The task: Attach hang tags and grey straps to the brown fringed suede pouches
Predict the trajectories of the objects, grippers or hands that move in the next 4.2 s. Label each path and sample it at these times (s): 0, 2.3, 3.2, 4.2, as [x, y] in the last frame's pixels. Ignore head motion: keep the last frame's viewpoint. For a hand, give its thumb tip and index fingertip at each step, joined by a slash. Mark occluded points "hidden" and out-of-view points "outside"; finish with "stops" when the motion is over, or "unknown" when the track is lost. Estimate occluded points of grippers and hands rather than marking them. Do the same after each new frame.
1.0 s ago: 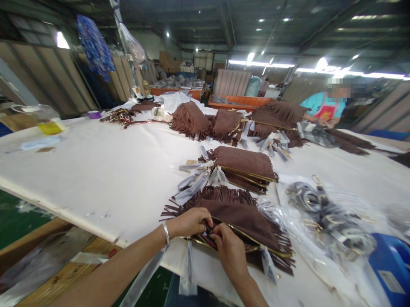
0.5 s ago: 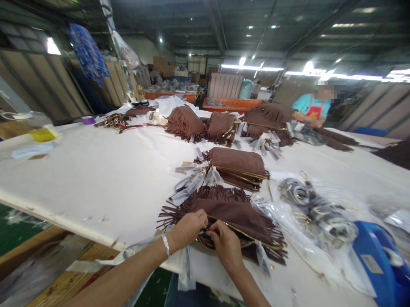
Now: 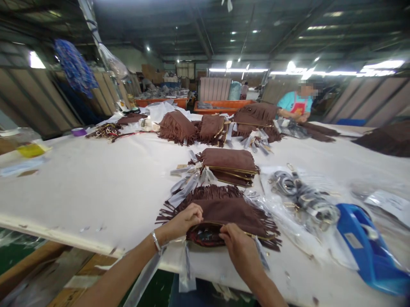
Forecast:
brown fringed suede pouch: [219, 218] [254, 219] [229, 217] [227, 218]
coiled grey strap with metal clasps: [322, 213] [285, 187] [200, 211] [190, 207]
left hand: [202, 219]/[200, 222] [285, 183]/[284, 175] [223, 216]/[225, 214] [208, 222]/[208, 222]
right hand: [223, 233]/[221, 236] [228, 225]/[226, 226] [219, 228]/[220, 233] [218, 237]/[217, 241]

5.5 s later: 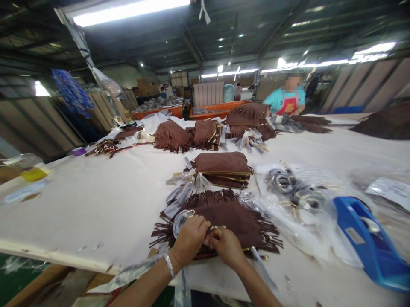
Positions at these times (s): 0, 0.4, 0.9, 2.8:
left hand: [207, 228]/[209, 230] [208, 234]/[212, 229] [202, 236]/[212, 231] [209, 236]/[212, 239]

